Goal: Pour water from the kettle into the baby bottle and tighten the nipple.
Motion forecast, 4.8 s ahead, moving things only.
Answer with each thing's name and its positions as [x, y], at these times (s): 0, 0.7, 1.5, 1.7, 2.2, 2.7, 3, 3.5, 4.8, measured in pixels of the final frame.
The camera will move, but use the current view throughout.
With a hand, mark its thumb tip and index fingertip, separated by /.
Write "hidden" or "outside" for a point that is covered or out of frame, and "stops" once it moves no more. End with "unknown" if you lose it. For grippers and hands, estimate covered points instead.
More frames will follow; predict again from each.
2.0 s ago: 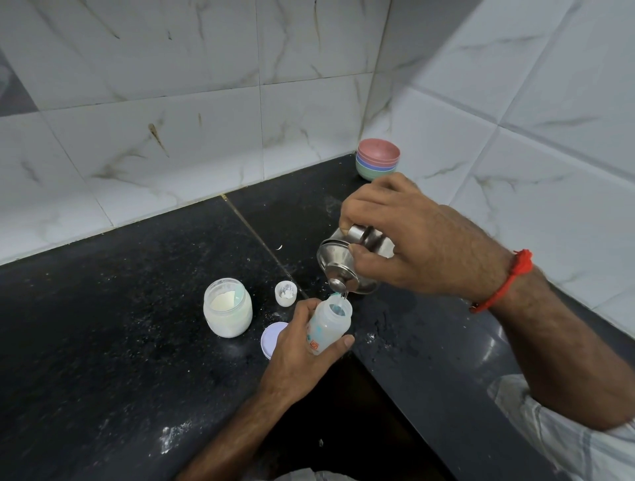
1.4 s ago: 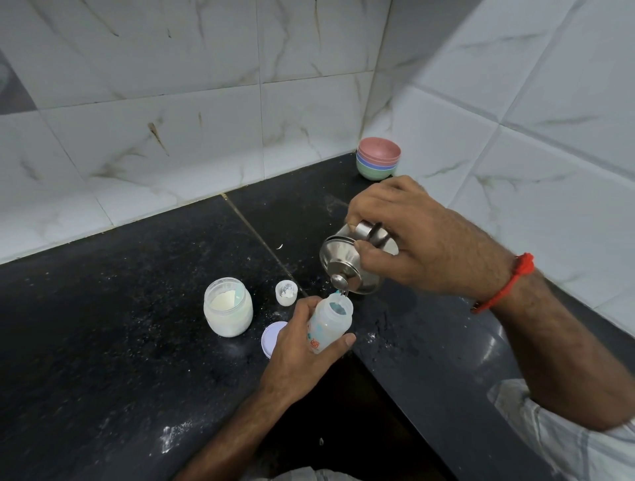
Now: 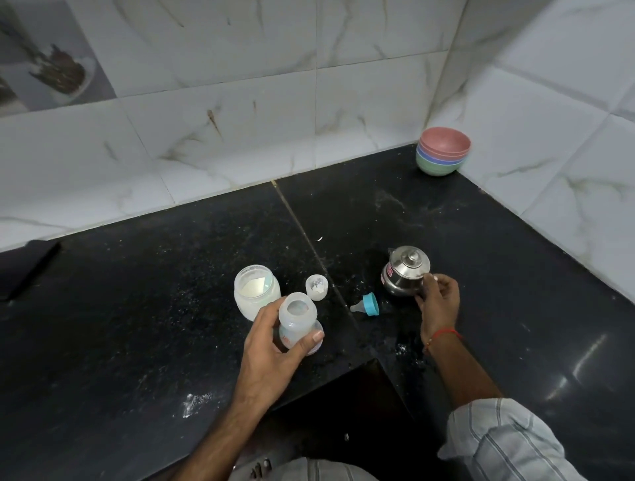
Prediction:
clear baby bottle: [298, 321] [310, 330] [320, 345] [321, 344] [324, 343] [332, 351] [342, 360] [332, 330] [340, 346]
bottle nipple with blue ring: [367, 305] [367, 300] [338, 318] [338, 319] [340, 322] [347, 327] [352, 336] [349, 312] [355, 321]
left hand: [318, 336]/[297, 302] [333, 348]/[312, 310] [349, 357]/[334, 315] [348, 357]/[334, 313] [350, 357]/[337, 311] [357, 361]/[350, 324] [358, 371]/[359, 338] [355, 350]/[343, 309] [360, 354]/[360, 323]
right hand: [425, 275]/[429, 277] [362, 301]/[365, 287] [338, 325]/[345, 300] [335, 329]/[346, 305] [349, 321]/[348, 295] [353, 319]/[343, 297] [360, 317]/[344, 291] [343, 307]/[351, 289] [360, 319]/[343, 281]

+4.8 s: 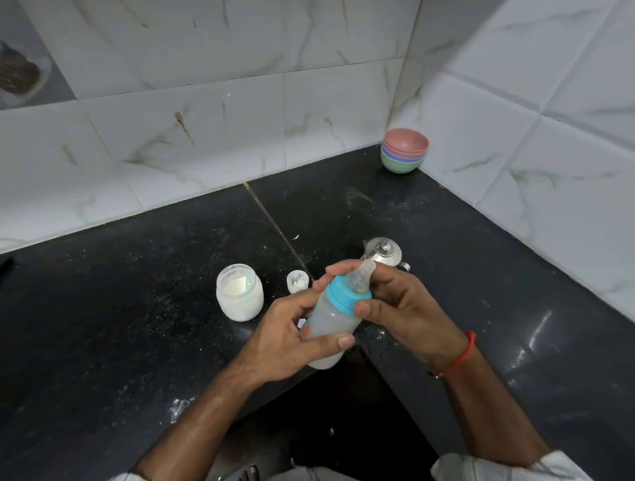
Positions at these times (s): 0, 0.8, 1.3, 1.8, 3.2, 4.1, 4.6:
clear baby bottle: [330, 327] [340, 321] [337, 303] [345, 316] [332, 282] stops
bottle nipple with blue ring: [350, 291] [355, 271] [357, 268] [367, 273] [351, 246] [350, 253] [344, 249]
left hand: [350, 332]/[347, 305] [360, 319]/[361, 299] [363, 322]/[354, 258] [367, 329]/[375, 294] [364, 295]/[362, 263] [364, 300]/[356, 266] [361, 292]/[350, 256]
right hand: [348, 298]/[329, 266] [335, 277]/[322, 251] [334, 266]/[331, 256] [325, 284]/[320, 259] [346, 266]/[331, 218] [354, 271]/[331, 213] [340, 236]/[324, 198]

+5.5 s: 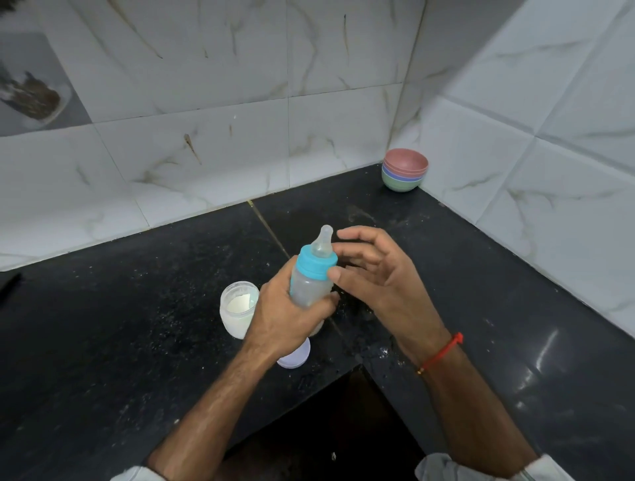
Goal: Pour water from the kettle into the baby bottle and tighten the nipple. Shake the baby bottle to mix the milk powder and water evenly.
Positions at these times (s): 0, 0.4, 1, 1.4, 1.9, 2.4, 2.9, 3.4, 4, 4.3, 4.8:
clear baby bottle: [310, 290] [326, 289] [336, 290] [332, 277] [380, 242] [375, 252] [397, 245] [409, 247] [363, 270] [388, 255] [412, 246]
bottle nipple with blue ring: [317, 258] [342, 257] [357, 259] [337, 251] [424, 236] [421, 238] [431, 245] [436, 247] [405, 253] [425, 251] [427, 249]
left hand: [339, 295]/[328, 264] [351, 304]/[341, 267] [359, 295]/[350, 262] [350, 279]/[319, 238] [324, 299]/[276, 205] [272, 291]/[268, 220] [283, 296]/[291, 235] [281, 295]/[296, 238] [284, 292]/[305, 239] stops
right hand: [331, 274]/[340, 236] [316, 258]/[306, 210] [329, 258]/[319, 245] [312, 269]/[349, 213] [414, 233]/[432, 220] [400, 240]/[422, 218] [428, 243]/[429, 235] [434, 247]/[434, 240] [389, 253]/[412, 232] [418, 245]/[423, 235] [441, 248]/[432, 237]

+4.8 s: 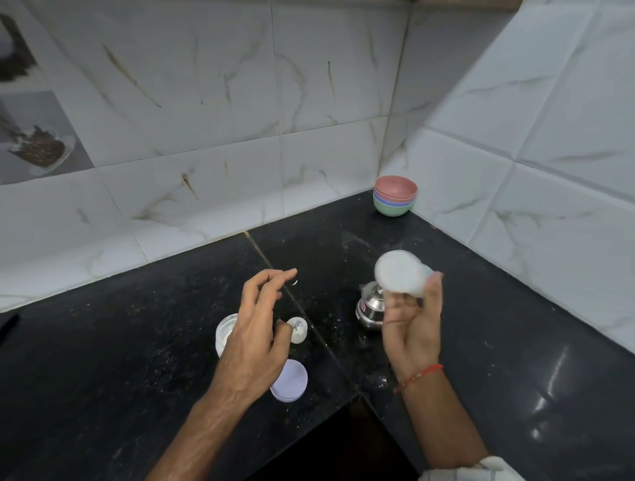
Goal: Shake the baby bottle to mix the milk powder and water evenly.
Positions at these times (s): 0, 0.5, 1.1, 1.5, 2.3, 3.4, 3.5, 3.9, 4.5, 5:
clear baby bottle: [401, 273] [388, 277] [404, 277] [386, 282] [320, 366] [367, 295] [421, 270] [367, 292] [422, 261] [435, 267]
bottle nipple with blue ring: [415, 276] [417, 274] [420, 277] [422, 279] [325, 327] [404, 275] [404, 273] [406, 263] hidden hidden
left hand: [277, 325]/[295, 272] [274, 327]/[291, 274] [275, 314]/[291, 272] [267, 316]/[288, 270] [277, 317]/[297, 271] [280, 316]/[298, 271] [276, 318]/[295, 273] [280, 317]/[300, 272] [277, 310]/[292, 270] [271, 307]/[286, 271]
right hand: [428, 273]/[420, 263] [417, 274]/[410, 263] [423, 278]/[408, 266] [415, 275]/[421, 262] [316, 373]/[319, 297] [401, 275]/[402, 255] [444, 277]/[418, 261] [400, 273]/[409, 240] [443, 267]/[419, 250] [450, 274]/[428, 255]

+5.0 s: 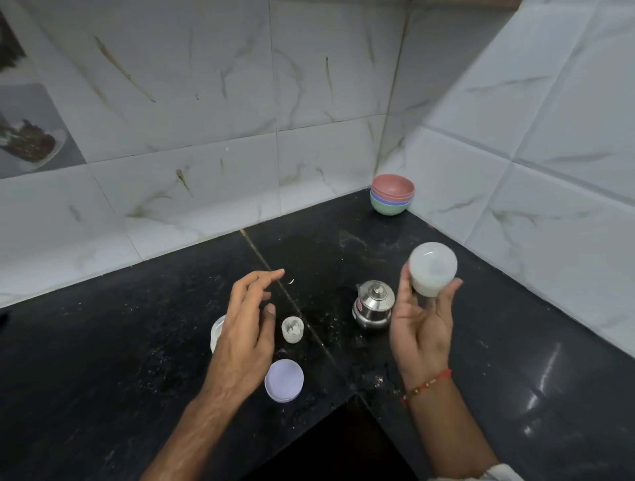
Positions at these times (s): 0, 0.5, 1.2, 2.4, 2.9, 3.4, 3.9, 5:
clear baby bottle: [433, 268] [435, 264] [384, 280] [321, 346] [356, 303] [395, 286] [425, 277] [419, 270]
bottle nipple with blue ring: hidden hidden [418, 274] [340, 307] [399, 278] [421, 289] hidden hidden
left hand: [267, 308]/[283, 271] [268, 311]/[281, 274] [268, 312]/[281, 275] [274, 307]/[288, 271] [272, 309]/[286, 272] [273, 312]/[287, 277] [280, 312]/[294, 277] [271, 317]/[284, 281]
right hand: [448, 274]/[425, 256] [459, 273]/[430, 255] [410, 275]/[408, 256] [323, 350]/[338, 273] [371, 298]/[401, 256] [418, 292]/[412, 279] [442, 285]/[429, 271] [437, 277]/[423, 260]

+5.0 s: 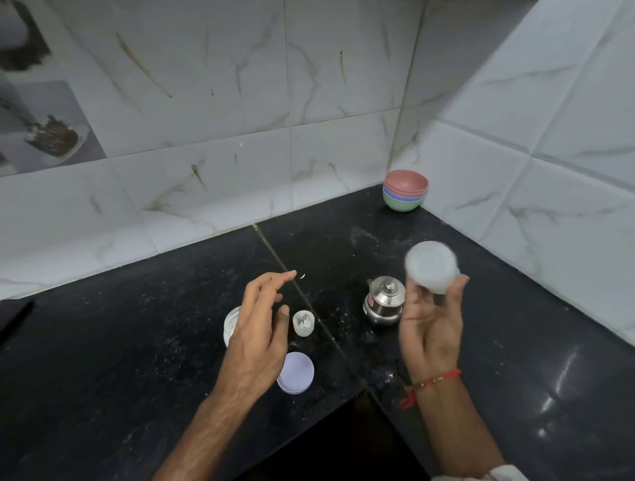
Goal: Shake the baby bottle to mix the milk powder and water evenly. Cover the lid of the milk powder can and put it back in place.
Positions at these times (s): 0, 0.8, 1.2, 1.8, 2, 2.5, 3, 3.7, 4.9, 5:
clear baby bottle: [432, 266] [331, 338] [355, 293] [336, 266] [329, 277] stops
bottle nipple with blue ring: hidden [358, 305] [381, 262] [340, 243] [329, 256] [332, 259] stops
milk powder jar: [231, 326] [231, 326] [231, 326] [231, 326] [231, 326] [231, 326] [240, 325] [261, 337] [286, 349] [286, 349]
round lavender lid: [296, 373] [296, 373] [296, 373] [296, 373] [296, 373] [296, 373] [289, 369] [306, 303] [321, 324] [323, 325]
left hand: [282, 310]/[296, 274] [291, 302]/[305, 267] [290, 305]/[304, 271] [263, 301]/[272, 266] [246, 304]/[253, 269] [238, 311]/[239, 277] [269, 340]/[220, 296] [295, 365]/[265, 314] [321, 375]/[300, 304] [321, 378]/[301, 307]
right hand: [451, 273]/[436, 256] [337, 340]/[368, 276] [364, 291]/[396, 235] [332, 267]/[343, 219] [324, 278]/[328, 238] [322, 280]/[334, 243] [278, 386]/[282, 341] [295, 320]/[317, 306] [333, 346]/[303, 299] [333, 350]/[303, 300]

